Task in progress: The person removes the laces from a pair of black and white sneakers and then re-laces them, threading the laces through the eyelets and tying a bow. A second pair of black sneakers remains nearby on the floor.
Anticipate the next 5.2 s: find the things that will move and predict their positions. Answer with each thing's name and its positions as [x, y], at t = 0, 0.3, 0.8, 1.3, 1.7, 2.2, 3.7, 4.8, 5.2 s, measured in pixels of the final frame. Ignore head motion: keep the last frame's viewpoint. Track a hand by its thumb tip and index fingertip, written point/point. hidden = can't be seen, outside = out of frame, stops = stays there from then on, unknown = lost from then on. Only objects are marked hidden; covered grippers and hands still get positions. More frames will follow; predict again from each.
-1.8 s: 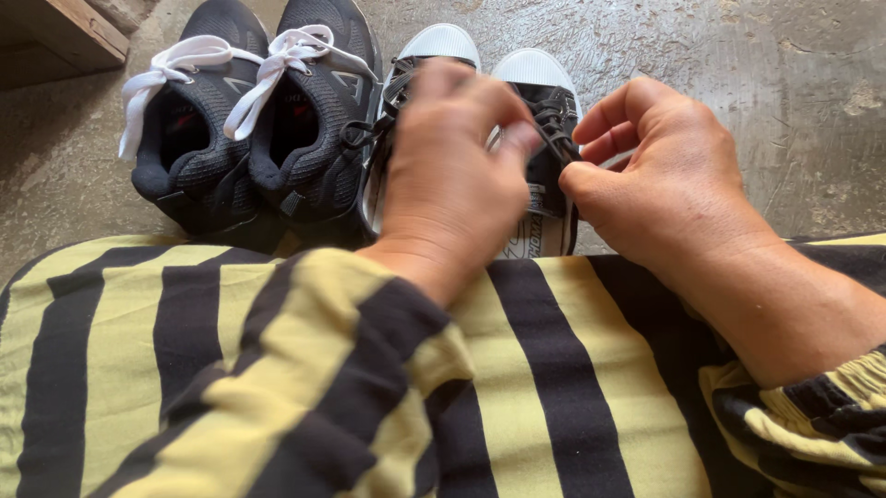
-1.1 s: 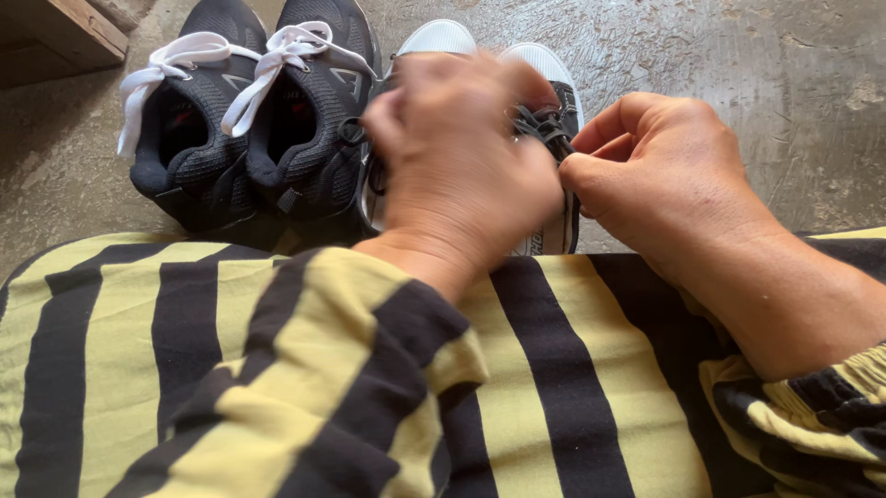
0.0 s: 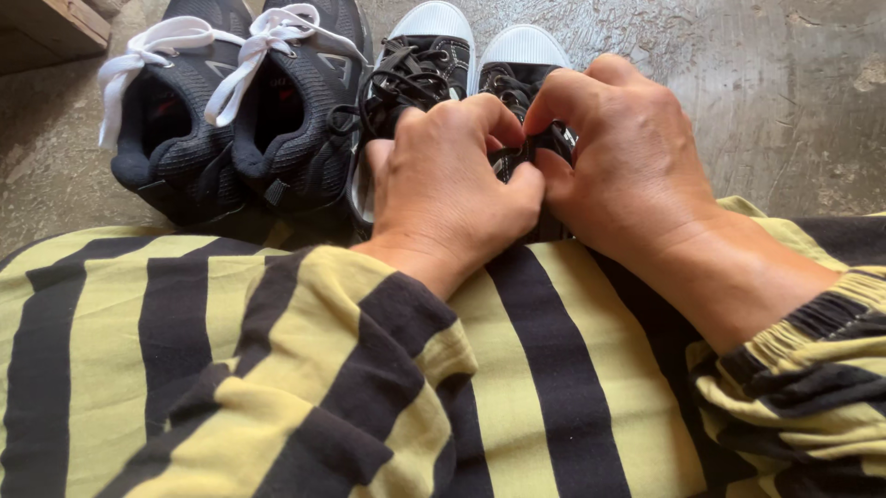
black canvas sneaker with white toe cap: [529, 131] [527, 132] [529, 128] [518, 138] [535, 135] [527, 137] [557, 137] stops
black shoelace: [526, 118] [523, 113] [527, 119] [513, 118] [534, 110] [517, 120] [551, 121] [549, 120] [547, 113]
left hand: [530, 172]/[517, 145] [497, 154]/[499, 115] [504, 142]/[500, 131] [495, 152]/[496, 124] [506, 157]/[498, 128] [500, 158]/[499, 140] [525, 180]/[514, 172] [502, 117]/[484, 134] [537, 148]/[518, 163]
right hand: [538, 153]/[541, 125] [545, 125]/[565, 122] [554, 128]/[539, 100] [566, 120]/[558, 114] [583, 114]/[565, 85] [550, 136]/[548, 135] [577, 138]/[581, 100] [582, 157]/[607, 87] [584, 150]/[576, 125]

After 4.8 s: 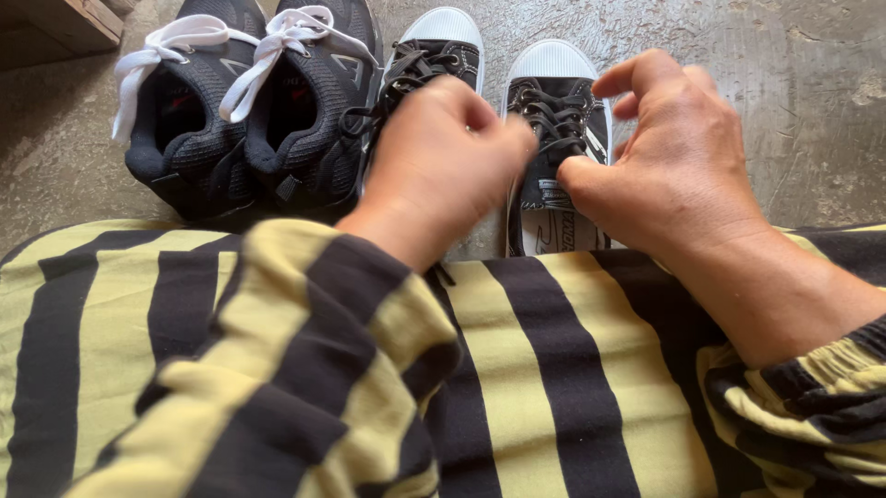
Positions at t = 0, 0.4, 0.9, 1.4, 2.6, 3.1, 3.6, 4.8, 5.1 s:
black shoelace: [554, 125] [551, 117] [552, 129] [545, 130] [525, 90] [545, 80] [490, 140] [537, 123] [488, 147]
left hand: [507, 120]/[488, 137] [541, 152]/[521, 166] [554, 144]/[487, 142] [532, 140]/[506, 121] outside [553, 34]/[567, 56] [417, 24]/[436, 32] [526, 67]/[549, 82] [425, 29]/[446, 40]
right hand: [585, 161]/[610, 93] [587, 154]/[579, 130] [600, 144]/[572, 102] [590, 138]/[585, 122] [527, 149]/[532, 154] [546, 94]/[523, 106] [503, 185]/[527, 198] [538, 122]/[547, 133] [505, 202]/[534, 202]

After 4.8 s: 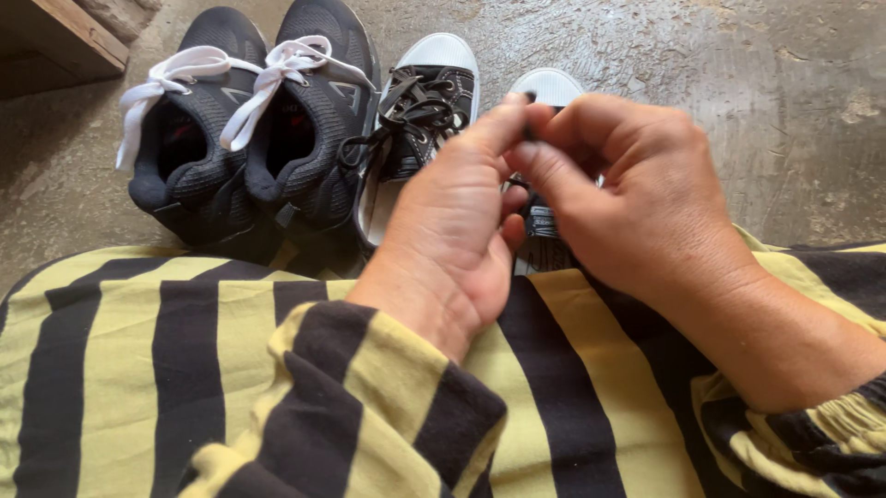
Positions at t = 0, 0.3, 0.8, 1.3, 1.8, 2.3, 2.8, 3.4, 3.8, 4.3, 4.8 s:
black canvas sneaker with white toe cap: [545, 187] [545, 187] [545, 187] [545, 187] [545, 187] [552, 165] stops
black shoelace: [523, 152] [475, 176] [529, 153] [527, 170] [540, 147] [556, 150] stops
left hand: [511, 99]/[533, 112] [413, 62]/[433, 72] [531, 135]/[544, 153] [556, 95]/[572, 139] [535, 105]/[536, 125] [560, 188]/[557, 187] [573, 180]/[568, 185] [565, 177]/[562, 178] stops
right hand: [523, 152]/[533, 161] [493, 230]/[521, 229] [538, 124]/[545, 115] [552, 147]/[558, 154] [562, 177]/[596, 141] [585, 194]/[586, 189] [584, 198]/[576, 189] [578, 200]/[572, 191] [574, 199]/[578, 192] [574, 196]/[578, 186] [573, 194]/[581, 184]

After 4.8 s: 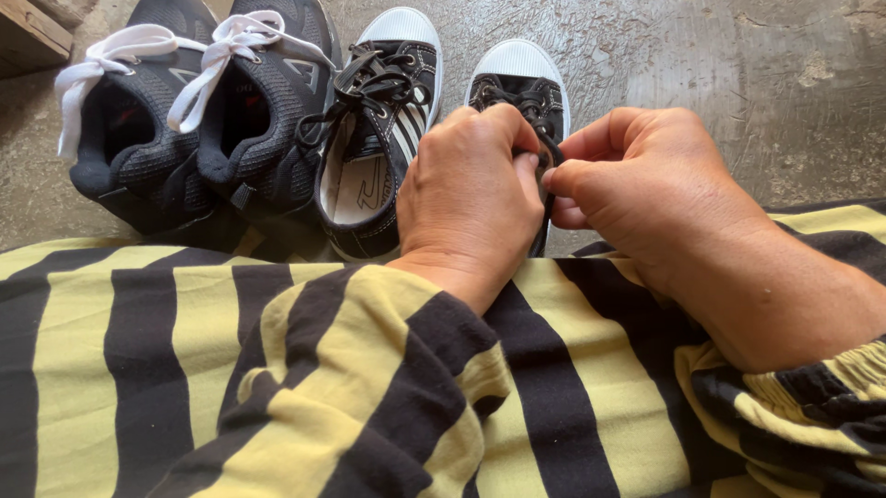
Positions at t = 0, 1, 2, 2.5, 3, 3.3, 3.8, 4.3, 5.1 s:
left hand: [533, 157]/[530, 158] [513, 137]/[524, 155] [523, 147]/[514, 158] [540, 159]/[527, 168] [542, 152]/[531, 159] [524, 158]/[534, 155] [526, 148]/[532, 148] [516, 156]/[502, 131] [552, 159]/[540, 102]
right hand: [546, 171]/[554, 161] [534, 148]/[545, 149] [541, 177]/[552, 156] [553, 176]/[545, 167] [558, 169]/[548, 159] [554, 163]/[553, 155] [552, 169]/[547, 160] [542, 172]/[537, 158] [534, 177]/[529, 167]

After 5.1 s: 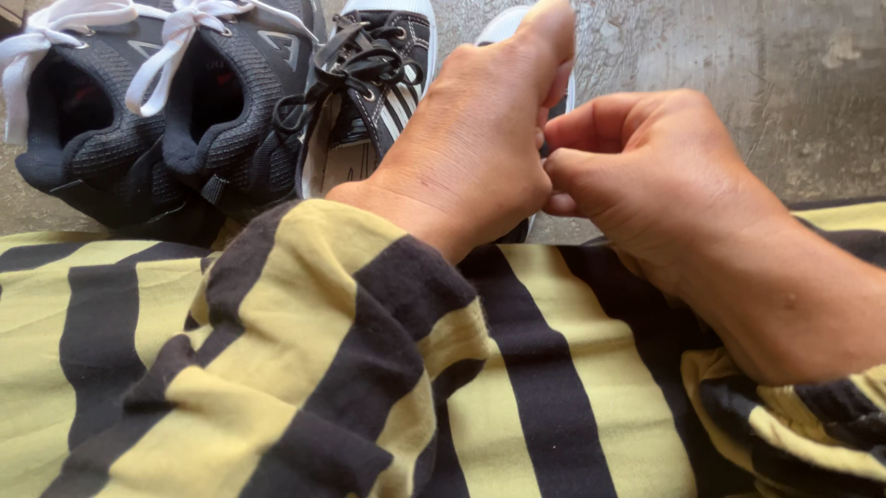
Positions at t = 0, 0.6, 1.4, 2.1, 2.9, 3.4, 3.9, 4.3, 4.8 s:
black canvas sneaker with white toe cap: [537, 122] [537, 109] [529, 114] [520, 113] [526, 97] [522, 107] [521, 105] [520, 109] [520, 115]
black shoelace: [529, 120] [536, 127] [537, 114] [529, 105] [522, 86] [518, 96] [521, 94] [520, 98] [513, 62]
left hand: [552, 146]/[540, 84] [521, 138]/[519, 108] [512, 137]/[515, 121] [523, 139]/[517, 124] [519, 131]/[509, 129] [509, 127]/[507, 138] [512, 145]/[516, 138] [520, 159]/[506, 129] [535, 90]/[521, 100]
right hand: [532, 165]/[528, 154] [541, 164]/[532, 147] [540, 162]/[532, 152] [539, 158]/[539, 149] [543, 143]/[536, 139] [536, 152]/[531, 147] [530, 154]/[542, 151] [528, 152]/[522, 176] [560, 101]/[549, 104]

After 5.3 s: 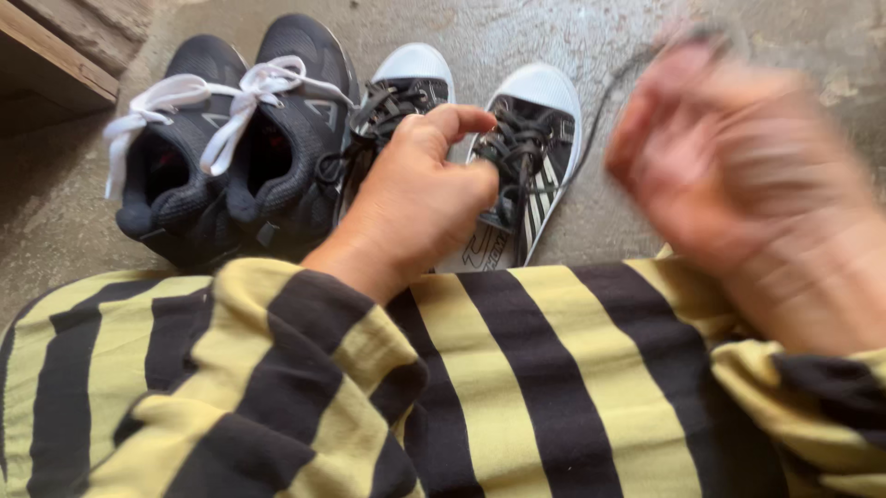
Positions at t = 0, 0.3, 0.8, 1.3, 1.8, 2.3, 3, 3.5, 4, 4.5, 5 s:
black canvas sneaker with white toe cap: [518, 166] [513, 170] [495, 176] [511, 191] stops
black shoelace: [547, 149] [521, 160] [503, 157] [494, 169] [501, 170] [539, 171] [501, 161] [527, 115] [531, 158] [508, 165] [492, 148]
left hand: [474, 170]/[482, 126] [468, 203]/[462, 156] [409, 148]/[431, 158] [408, 167]/[426, 182] [473, 198]/[472, 194] [439, 105]/[442, 164] [484, 159]/[471, 200] [521, 162]/[529, 172] [514, 165]/[493, 119] [500, 175]/[499, 168] [423, 86]/[434, 123]
right hand: [654, 66]/[645, 79] [526, 180]/[533, 190] [669, 90]/[662, 113] [658, 93]/[682, 106] [545, 196]/[532, 178] [645, 42]/[633, 100] [554, 158]/[568, 181] [517, 139]/[517, 152] [534, 118]/[561, 101] [525, 162]/[518, 180] [550, 145]/[542, 145]

